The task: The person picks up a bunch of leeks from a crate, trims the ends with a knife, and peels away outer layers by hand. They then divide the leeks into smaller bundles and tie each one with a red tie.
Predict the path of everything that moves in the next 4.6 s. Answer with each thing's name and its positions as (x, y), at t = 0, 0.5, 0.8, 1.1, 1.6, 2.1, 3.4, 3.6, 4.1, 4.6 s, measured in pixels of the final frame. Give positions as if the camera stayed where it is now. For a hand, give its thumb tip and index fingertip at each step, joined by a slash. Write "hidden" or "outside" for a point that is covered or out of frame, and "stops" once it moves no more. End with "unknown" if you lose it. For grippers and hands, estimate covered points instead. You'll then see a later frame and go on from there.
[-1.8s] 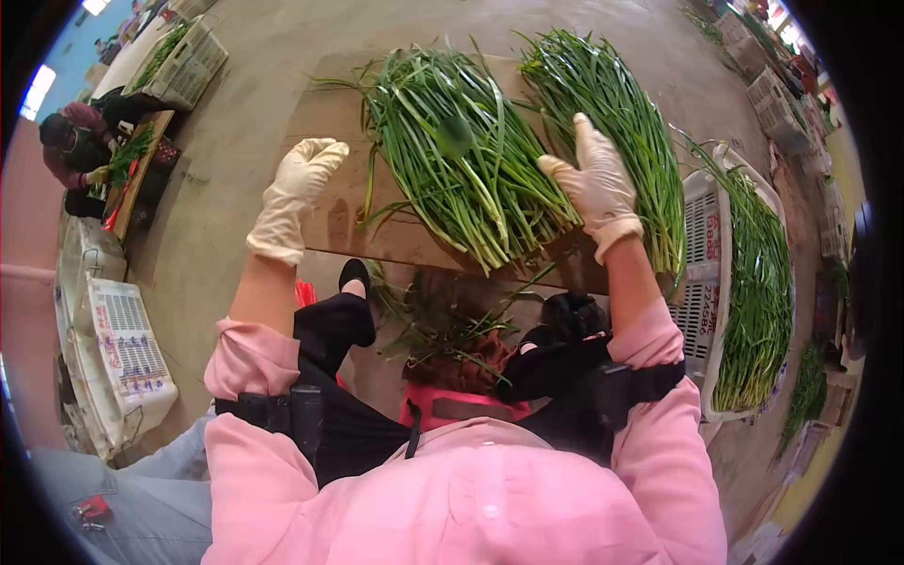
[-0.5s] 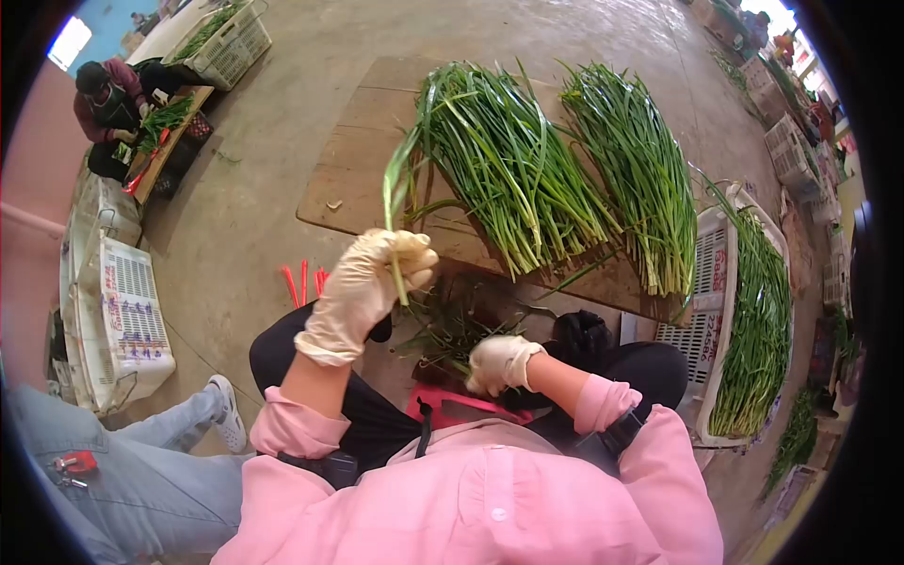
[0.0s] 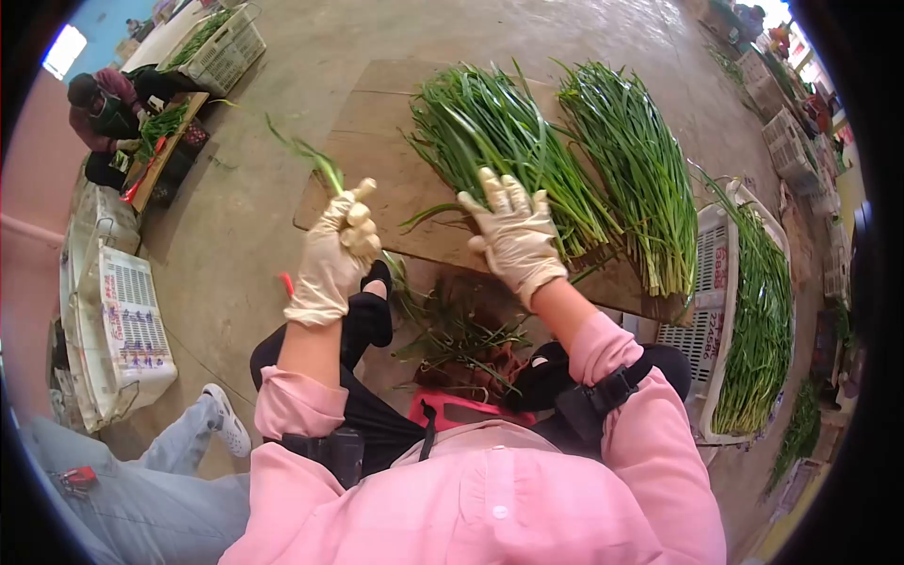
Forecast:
single leek with a curved white stem: (325, 169) (366, 82) (436, 158) (449, 159) (458, 173) (411, 183) (368, 129) (381, 133) (364, 158) (364, 158)
single thin leek: hidden hidden hidden (538, 180) (494, 198) (432, 192) (385, 136) (400, 143) (403, 166) (403, 166)
small bunch of leeks: hidden hidden hidden hidden hidden hidden (510, 153) (519, 164) (510, 167) (472, 187)
large bunch of leeks: (511, 162) (529, 162) (546, 164) (546, 164) (546, 164) (546, 164) (546, 164) (546, 164) (546, 164) (563, 155)
left hand: (343, 193)/(367, 185) (399, 129)/(431, 127) (475, 225)/(499, 230) (505, 230)/(524, 238) (504, 257)/(523, 263) (457, 249)/(475, 249) (398, 185)/(374, 184) (411, 190)/(368, 175) (495, 242)/(497, 247) (479, 253)/(484, 252)
right hand: (485, 236)/(472, 190) (594, 183)/(602, 145) (598, 211)/(603, 213) (564, 236)/(577, 237) (511, 283)/(508, 297) (517, 366)/(523, 361) (582, 222)/(580, 231) (548, 234)/(574, 240) (508, 251)/(527, 250) (507, 252)/(535, 190)

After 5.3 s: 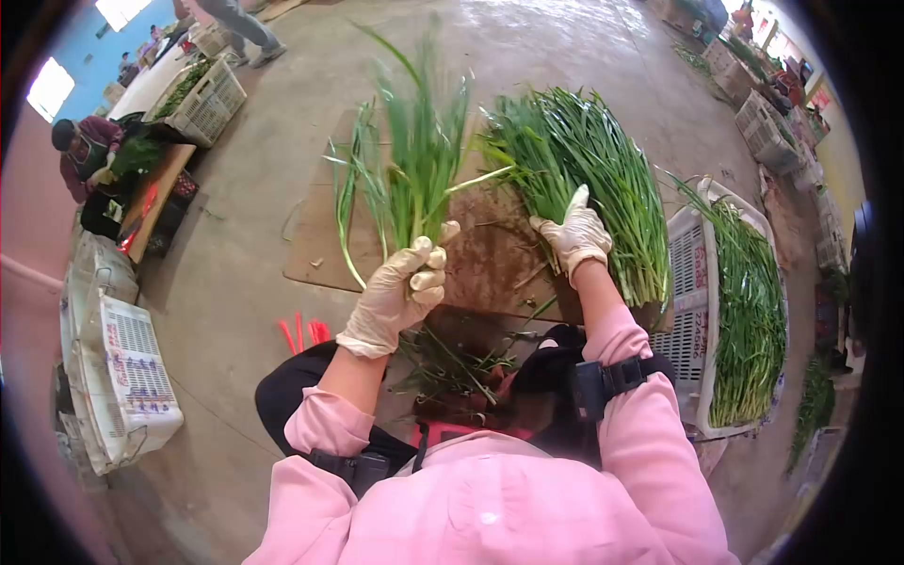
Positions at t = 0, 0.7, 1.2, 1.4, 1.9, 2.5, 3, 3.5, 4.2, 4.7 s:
small bunch of leeks: (421, 169) (454, 232) (452, 234) (454, 238) (446, 237) (453, 253) (451, 246) (467, 244) (449, 248) (450, 255)
large bunch of leeks: (544, 167) (540, 191) stops
left hand: (419, 244)/(451, 233) (439, 281)/(471, 288) (458, 285)/(475, 297) (461, 289)/(475, 295) (454, 282)/(464, 286) (431, 287)/(469, 284) (435, 285)/(472, 288) (431, 279)/(469, 283) (441, 288)/(474, 285) (459, 308)/(476, 301)
right hand: (540, 222)/(586, 187) (486, 286)/(494, 287) (476, 317)/(481, 318) (478, 332)/(478, 335) (498, 391)/(502, 380) (477, 248)/(484, 248) (517, 383)/(519, 370) (477, 244)/(470, 248) (464, 295)/(472, 284) (546, 250)/(548, 248)

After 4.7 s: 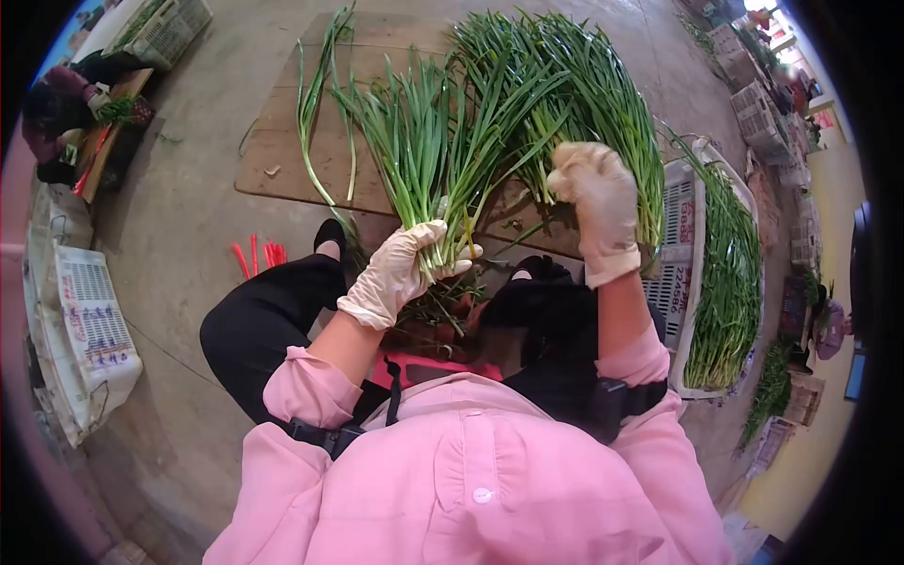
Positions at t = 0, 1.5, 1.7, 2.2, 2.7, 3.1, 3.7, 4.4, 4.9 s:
small bunch of leeks: (431, 162) (451, 156) (426, 141) (463, 162) (551, 105) (473, 65) (490, 100) (512, 104) (506, 119)
left hand: (438, 224)/(456, 217) (458, 219)/(470, 220) (438, 203)/(450, 204) (462, 249)/(471, 228) (480, 236)/(478, 184) (529, 173)/(500, 98) (574, 164)/(547, 106) (559, 201)/(540, 155) (573, 200)/(560, 161)
right hand: (551, 163)/(553, 162) (458, 271)/(461, 269) (473, 339)/(475, 331) (502, 171)/(485, 167) (523, 99)/(513, 80) (559, 84)/(481, 66) (495, 181)/(566, 77) (513, 157)/(583, 56) (474, 159)/(592, 37)

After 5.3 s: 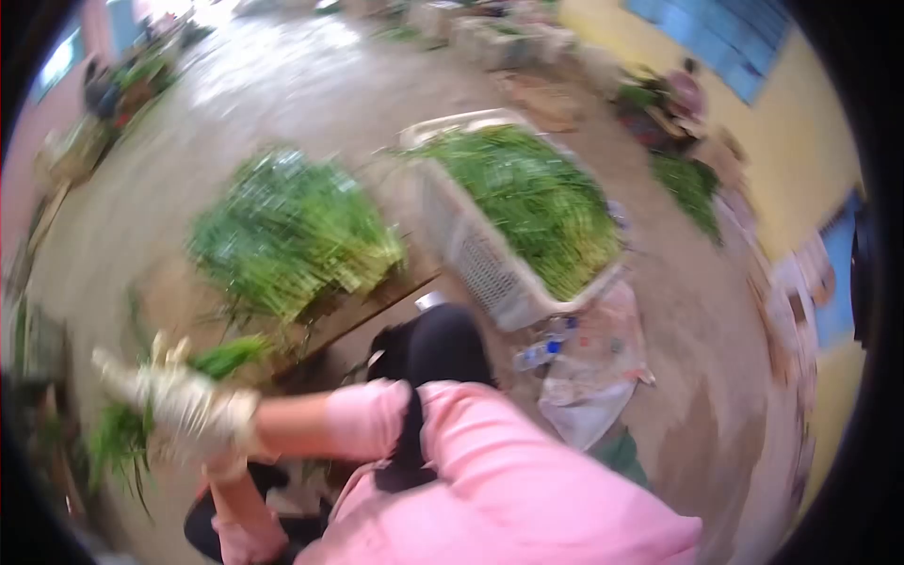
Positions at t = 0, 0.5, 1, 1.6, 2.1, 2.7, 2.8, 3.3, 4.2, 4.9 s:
small bunch of leeks: (162, 398) (159, 447) (156, 451) (164, 444) (160, 444) (151, 425) (160, 418) (162, 425) (160, 470) (164, 473)
left hand: (207, 377)/(201, 357) (120, 460)/(112, 436) (125, 458)/(120, 443) (129, 448)/(128, 434) (124, 455)/(119, 438) (116, 451)/(105, 423) (118, 443)/(109, 415) (122, 424)/(126, 423) (99, 479)/(123, 497) (101, 459)/(129, 482)
right hand: (164, 379)/(140, 302) (243, 359)/(236, 356) (262, 426)/(261, 438) (219, 423)/(217, 418) (247, 402)/(247, 405) (212, 381)/(205, 385) (214, 376)/(204, 368) (234, 393)/(233, 383) (218, 430)/(214, 423) (221, 490)/(199, 460)

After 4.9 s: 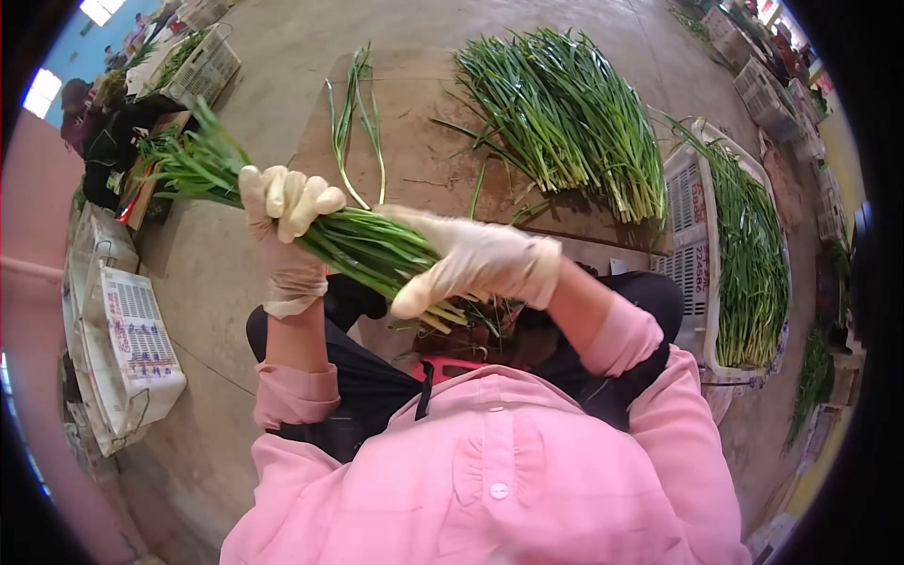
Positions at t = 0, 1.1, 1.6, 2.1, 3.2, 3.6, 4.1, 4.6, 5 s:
small bunch of leeks: (332, 233) (445, 175) (444, 188) (440, 200) (450, 180) (444, 179) (327, 163) (282, 135) (361, 114)
left hand: (244, 169)/(264, 216) (399, 183)/(402, 199) (446, 226)/(465, 231) (455, 221)/(482, 226) (472, 202)/(487, 207) (474, 223)/(475, 226) (360, 171)/(374, 148) (320, 145)/(325, 147) (393, 148)/(336, 135)
right hand: (404, 298)/(384, 246) (462, 237)/(449, 255) (470, 235)/(441, 261) (473, 249)/(446, 280) (462, 255)/(456, 275) (488, 264)/(493, 271) (503, 265)/(511, 270) (482, 242)/(491, 250) (462, 211)/(482, 200)

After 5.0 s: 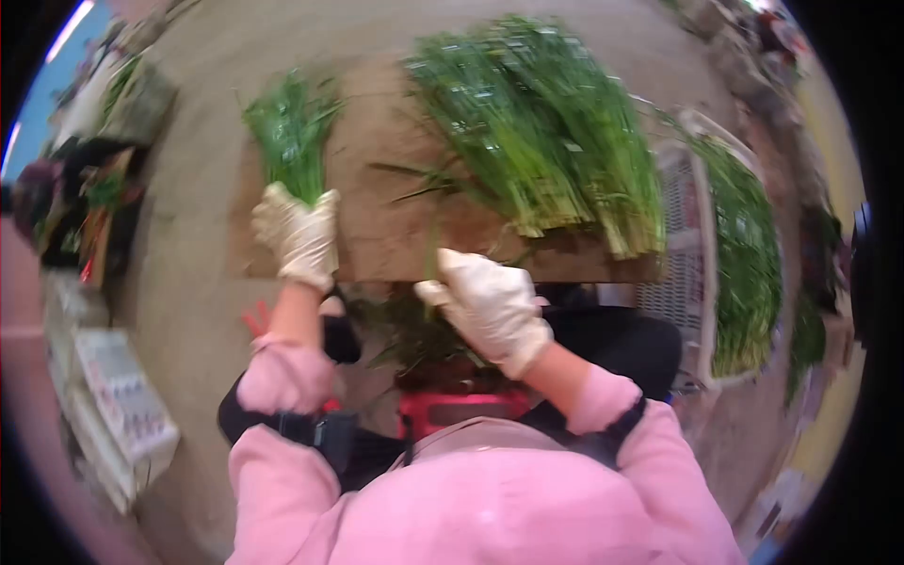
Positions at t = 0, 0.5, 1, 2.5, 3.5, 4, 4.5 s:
large bunch of leeks: (497, 141) (497, 141) (497, 141) (443, 167) (427, 218) (494, 183) (517, 169)
left hand: (337, 198)/(268, 189) (377, 222)/(364, 174) (430, 297)/(436, 271) (433, 239)/(438, 245) (426, 345)/(442, 330) (454, 385)/(441, 288) (442, 270)/(435, 240)
right hand: (428, 292)/(451, 275) (447, 297)/(452, 291) (559, 285)/(564, 261) (494, 189)/(507, 193) (495, 244)/(456, 253) (569, 146)/(495, 130) (589, 127)/(548, 103)

